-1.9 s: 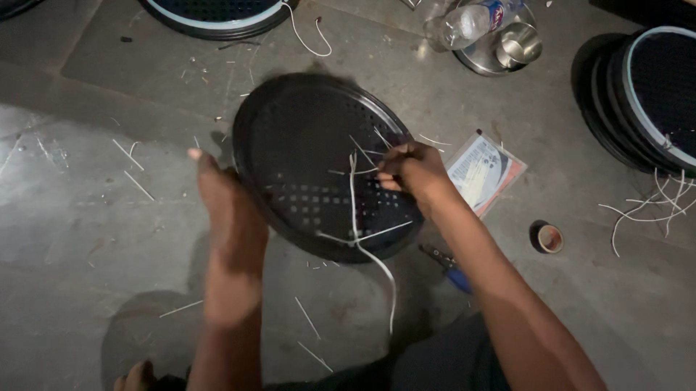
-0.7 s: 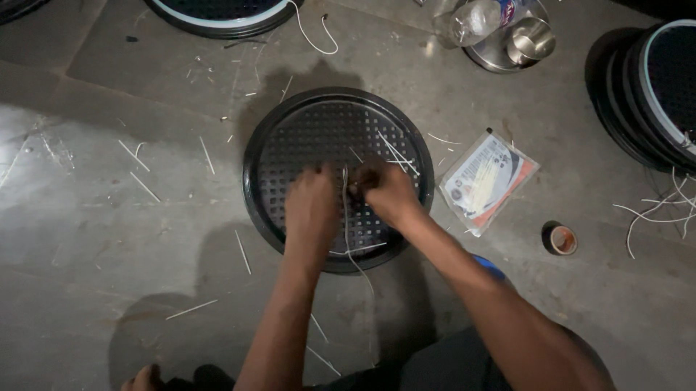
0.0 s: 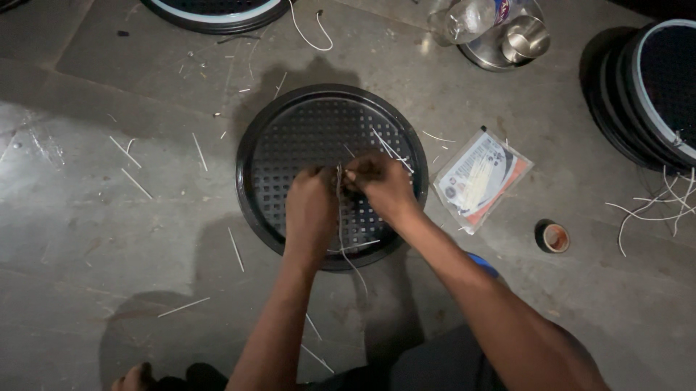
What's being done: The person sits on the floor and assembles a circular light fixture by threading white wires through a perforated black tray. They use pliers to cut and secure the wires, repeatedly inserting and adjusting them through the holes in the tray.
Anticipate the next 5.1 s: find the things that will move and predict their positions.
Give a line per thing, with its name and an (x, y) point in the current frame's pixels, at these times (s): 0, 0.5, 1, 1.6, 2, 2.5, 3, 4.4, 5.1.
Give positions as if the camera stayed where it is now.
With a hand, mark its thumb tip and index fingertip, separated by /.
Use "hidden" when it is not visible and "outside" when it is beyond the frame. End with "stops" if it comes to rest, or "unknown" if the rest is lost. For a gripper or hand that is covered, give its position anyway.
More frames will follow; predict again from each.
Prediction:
left hand: (331, 179)/(337, 171) (331, 178)/(336, 169) (331, 181)/(337, 168) (332, 185)/(338, 172) (331, 183)/(336, 171) (335, 181)/(337, 171) (345, 186)/(342, 171) (337, 193)/(328, 192) (339, 193)/(331, 192)
right hand: (352, 174)/(350, 169) (352, 173)/(351, 169) (351, 174)/(348, 169) (353, 172)/(350, 166) (354, 172)/(349, 167) (352, 176)/(349, 168) (363, 179)/(351, 170) (356, 175)/(353, 165) (353, 186)/(358, 182)

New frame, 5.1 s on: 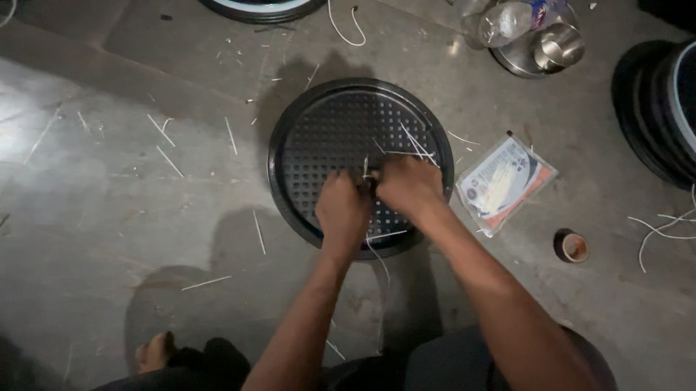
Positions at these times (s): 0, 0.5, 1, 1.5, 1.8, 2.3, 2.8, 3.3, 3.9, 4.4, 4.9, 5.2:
blue-handled cutting pliers: hidden hidden hidden (470, 272) (478, 243) (398, 178) (401, 170) (394, 187) (424, 192) (391, 203) (403, 210) (399, 245)
left hand: (363, 184)/(356, 183) (367, 185)/(364, 182) (361, 184)/(354, 184) (364, 182)/(362, 185) (357, 176)/(354, 179) (360, 167)/(351, 173) (364, 166)/(355, 174) (362, 167)/(354, 172) (376, 221)/(377, 223) (371, 219)/(372, 210) (370, 216)/(368, 215) (373, 197)/(371, 200)
right hand: (377, 179)/(382, 175) (381, 179)/(385, 181) (360, 166)/(364, 179) (470, 289)/(479, 251) (479, 229)/(467, 228) (433, 196)/(414, 167) (419, 197)/(393, 166) (420, 195)/(400, 170) (446, 227)/(413, 196) (412, 236)/(379, 220) (409, 241)/(386, 229) (419, 252)/(399, 214)

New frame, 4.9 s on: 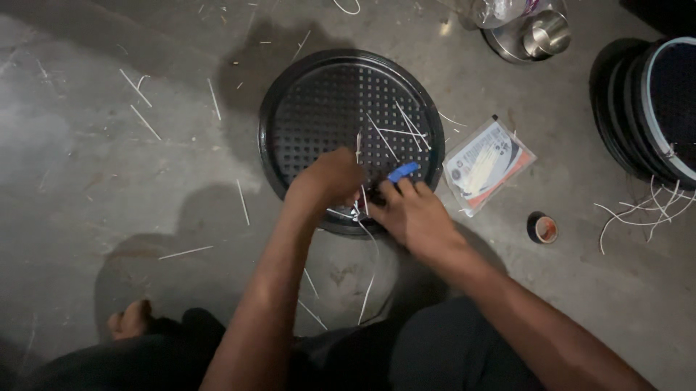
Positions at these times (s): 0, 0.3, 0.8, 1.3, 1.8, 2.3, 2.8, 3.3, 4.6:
blue-handled cutting pliers: (391, 182) (385, 217) (397, 164) (393, 146) (376, 158) (393, 144) (392, 143) (373, 162) (397, 161)
left hand: (351, 189)/(349, 188) (356, 170)/(353, 173) (243, 101)/(186, 78) (303, 92)/(257, 85) (323, 108)/(289, 104) (346, 121)/(323, 122) stops
right hand: (390, 216)/(368, 202) (399, 227)/(381, 188) (414, 178)/(403, 149) (401, 175)/(373, 137) (397, 171)/(376, 136) (399, 167)/(383, 145) (401, 169)/(383, 144) (385, 187)/(374, 147) (384, 160)/(418, 146)

